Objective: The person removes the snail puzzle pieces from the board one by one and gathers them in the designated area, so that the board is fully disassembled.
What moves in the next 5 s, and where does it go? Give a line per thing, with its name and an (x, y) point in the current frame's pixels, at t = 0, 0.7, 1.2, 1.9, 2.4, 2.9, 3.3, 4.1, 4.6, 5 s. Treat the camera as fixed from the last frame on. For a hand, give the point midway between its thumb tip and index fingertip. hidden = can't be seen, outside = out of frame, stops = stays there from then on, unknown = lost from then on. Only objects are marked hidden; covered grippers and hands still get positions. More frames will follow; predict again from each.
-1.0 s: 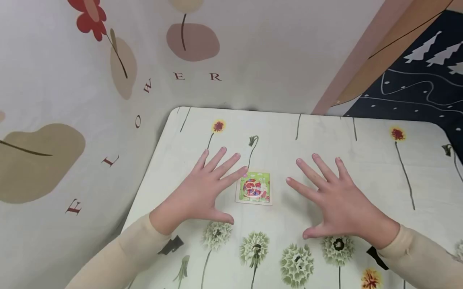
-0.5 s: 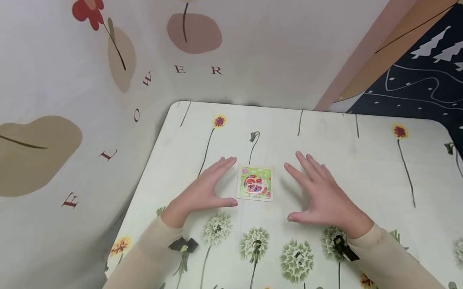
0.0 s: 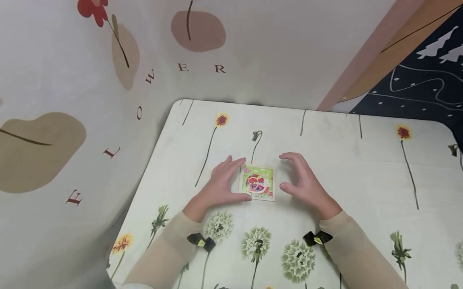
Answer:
green corner puzzle piece with pink flower: (248, 172) (248, 172) (248, 172) (247, 171) (247, 170) (247, 170) (246, 169) (265, 169) (287, 167) (289, 168)
right hand: (272, 171) (249, 174) (246, 172) (245, 171) (243, 171) (241, 171) (241, 171) (261, 166) (284, 166) (286, 166)

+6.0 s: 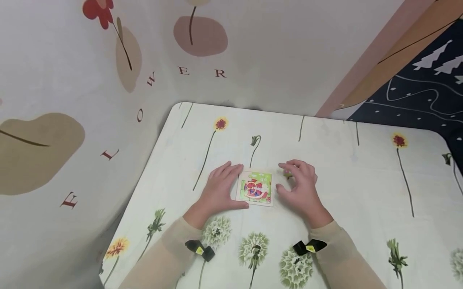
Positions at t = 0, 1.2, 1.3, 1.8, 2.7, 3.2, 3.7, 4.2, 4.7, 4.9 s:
right hand: (273, 176) (252, 179) (252, 180) (253, 178) (252, 178) (250, 178) (247, 181) (248, 180) (247, 178) (255, 173)

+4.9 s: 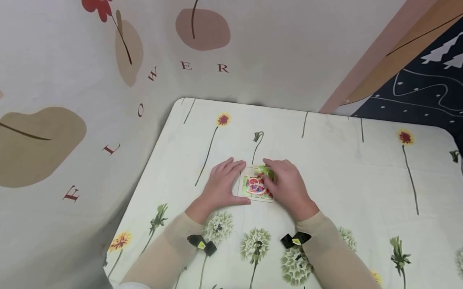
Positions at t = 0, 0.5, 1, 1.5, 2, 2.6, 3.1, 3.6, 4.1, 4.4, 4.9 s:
green edge puzzle piece with red tab: (263, 171) (288, 169) (303, 170) stops
right hand: (257, 169) (283, 168) (301, 168) (303, 168) (303, 169) (282, 175) (258, 176) (261, 176) stops

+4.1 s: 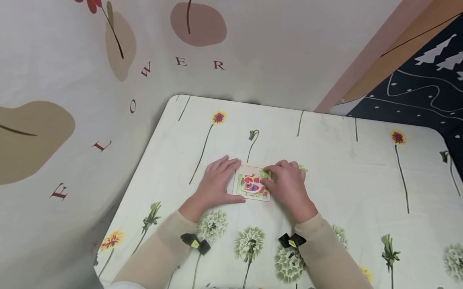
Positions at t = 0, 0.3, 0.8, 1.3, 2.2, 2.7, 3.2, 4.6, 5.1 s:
green corner puzzle piece: (265, 173) (264, 174) (264, 173) (264, 173) (264, 173) (264, 172) (292, 160) (318, 170) (317, 170)
right hand: (256, 177) (257, 176) (257, 176) (256, 176) (254, 174) (255, 173) (283, 160) (311, 170) (311, 170)

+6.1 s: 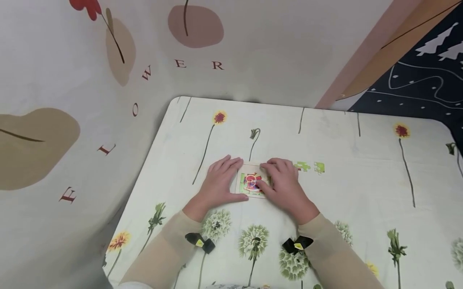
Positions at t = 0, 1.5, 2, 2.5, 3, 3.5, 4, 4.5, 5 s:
green and red edge puzzle piece: (247, 179) (248, 179) (248, 179) (247, 179) (247, 178) (247, 177) (259, 174) (278, 175) (288, 177)
right hand: (253, 174) (241, 180) (241, 181) (240, 181) (240, 179) (240, 178) (251, 175) (272, 177) (283, 179)

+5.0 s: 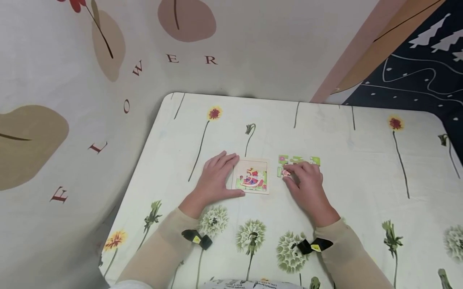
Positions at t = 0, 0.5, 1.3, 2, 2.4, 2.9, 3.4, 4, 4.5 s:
right hand: (279, 174) (279, 173) (255, 172) (246, 173) (247, 173) (246, 173) (246, 173) (245, 172) (255, 171)

